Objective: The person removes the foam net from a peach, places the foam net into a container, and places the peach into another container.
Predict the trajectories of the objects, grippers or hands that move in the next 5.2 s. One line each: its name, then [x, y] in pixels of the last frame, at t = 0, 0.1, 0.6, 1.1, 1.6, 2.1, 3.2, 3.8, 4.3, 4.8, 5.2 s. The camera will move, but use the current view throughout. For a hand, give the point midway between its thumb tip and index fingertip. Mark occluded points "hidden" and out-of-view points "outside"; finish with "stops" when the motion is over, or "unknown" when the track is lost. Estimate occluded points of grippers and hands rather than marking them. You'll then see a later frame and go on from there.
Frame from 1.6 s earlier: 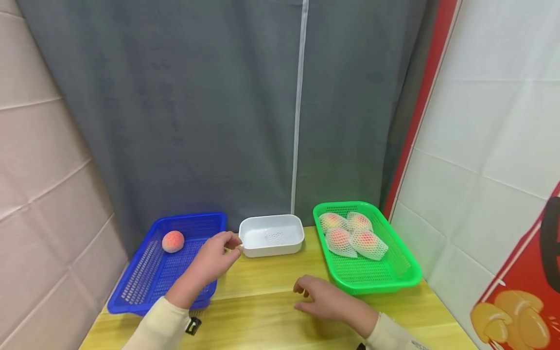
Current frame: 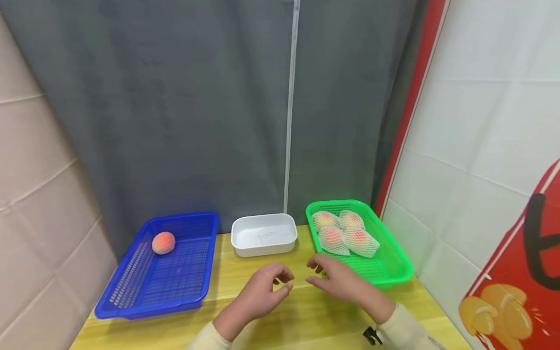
left hand: [293, 285] [297, 283] [318, 276] [342, 272] [355, 270] [355, 272] [355, 272] [355, 273] stops
right hand: [307, 276] [312, 273] [331, 262] [342, 255] [347, 247] [352, 235] [351, 238] [348, 242] [348, 243] [351, 241] [356, 235]

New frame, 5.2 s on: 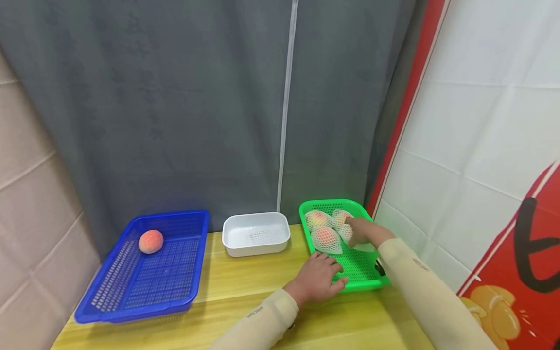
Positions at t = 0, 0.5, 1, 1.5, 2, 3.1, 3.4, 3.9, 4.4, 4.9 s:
yellow-pink peach: [350, 233] [349, 235] [332, 237] [314, 243] [290, 253] [264, 270] [262, 278] [259, 284] stops
white foam net: [351, 235] [350, 237] [332, 238] [313, 243] [290, 253] [264, 270] [261, 279] [258, 284] stops
left hand: [346, 278] [345, 278] [328, 265] [284, 255] [253, 262] [241, 265] [243, 267] stops
right hand: [349, 235] [344, 237] [329, 238] [311, 247] [289, 258] [263, 276] [260, 284] [255, 290] [250, 291] [253, 280]

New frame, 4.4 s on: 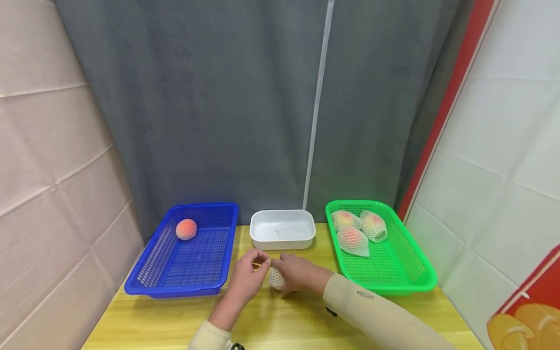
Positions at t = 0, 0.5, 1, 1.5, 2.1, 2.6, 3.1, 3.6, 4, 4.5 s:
yellow-pink peach: [280, 277] [283, 276] [286, 275] [286, 275] [285, 274] [289, 260] [290, 263] [289, 262] [287, 264] [284, 266]
white foam net: [279, 278] [282, 277] [287, 276] [286, 276] [285, 275] [290, 261] [291, 264] [290, 263] [288, 265] [287, 267]
left hand: [269, 263] [270, 262] [269, 262] [267, 266] [266, 268] [267, 261] [275, 264] [278, 267] stops
right hand: [274, 284] [277, 273] [291, 264] [287, 272] [284, 275] [288, 262] [288, 266] [287, 266] [284, 269] [283, 271]

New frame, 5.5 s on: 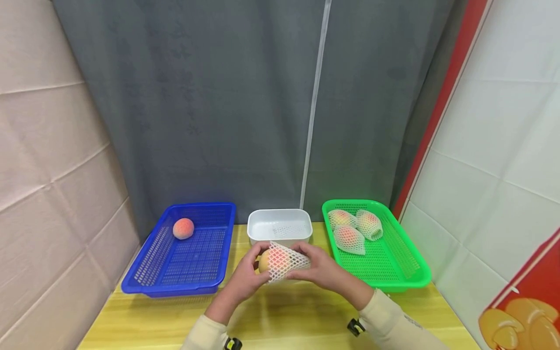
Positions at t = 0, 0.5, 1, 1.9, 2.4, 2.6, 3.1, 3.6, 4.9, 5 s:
yellow-pink peach: [274, 262] [272, 262] [271, 262] [264, 259] stops
white foam net: [285, 262] [288, 261] [293, 260] [285, 236] [282, 220] [278, 215] [279, 209] [270, 218] [271, 228] [270, 228]
left hand: [271, 263] [273, 262] [274, 258] [267, 256] stops
right hand: [286, 267] [290, 270] [296, 269] [299, 242] [289, 224] [287, 219] [286, 214] [277, 220] [279, 238] [279, 238]

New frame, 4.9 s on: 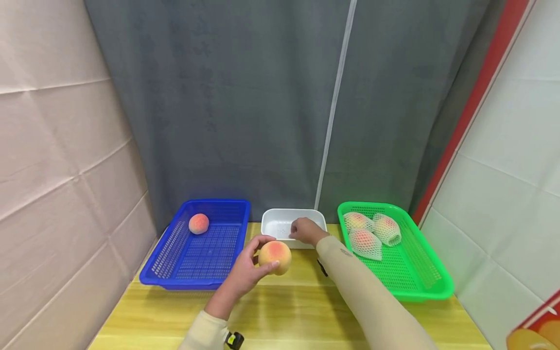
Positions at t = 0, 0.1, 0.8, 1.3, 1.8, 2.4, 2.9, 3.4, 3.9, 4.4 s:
yellow-pink peach: [275, 258] [275, 257] [274, 257] [274, 257] [276, 258] [279, 263] [274, 262] [252, 248] [235, 230] [222, 214]
left hand: [277, 254] [277, 253] [275, 254] [277, 253] [278, 254] [281, 259] [275, 260] [253, 245] [233, 225] [219, 210]
right hand: [291, 239] [291, 239] [293, 239] [295, 231] [303, 243] [310, 262] [308, 266] [308, 270] [310, 275] [310, 277]

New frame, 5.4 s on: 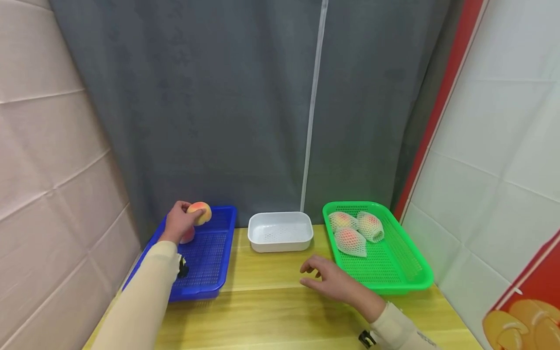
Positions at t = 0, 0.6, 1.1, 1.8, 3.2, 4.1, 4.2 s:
yellow-pink peach: [199, 213] [204, 223] [205, 226] [208, 229] stops
left hand: [194, 209] [199, 220] [201, 224] [201, 225] [214, 210] [275, 262] [276, 265]

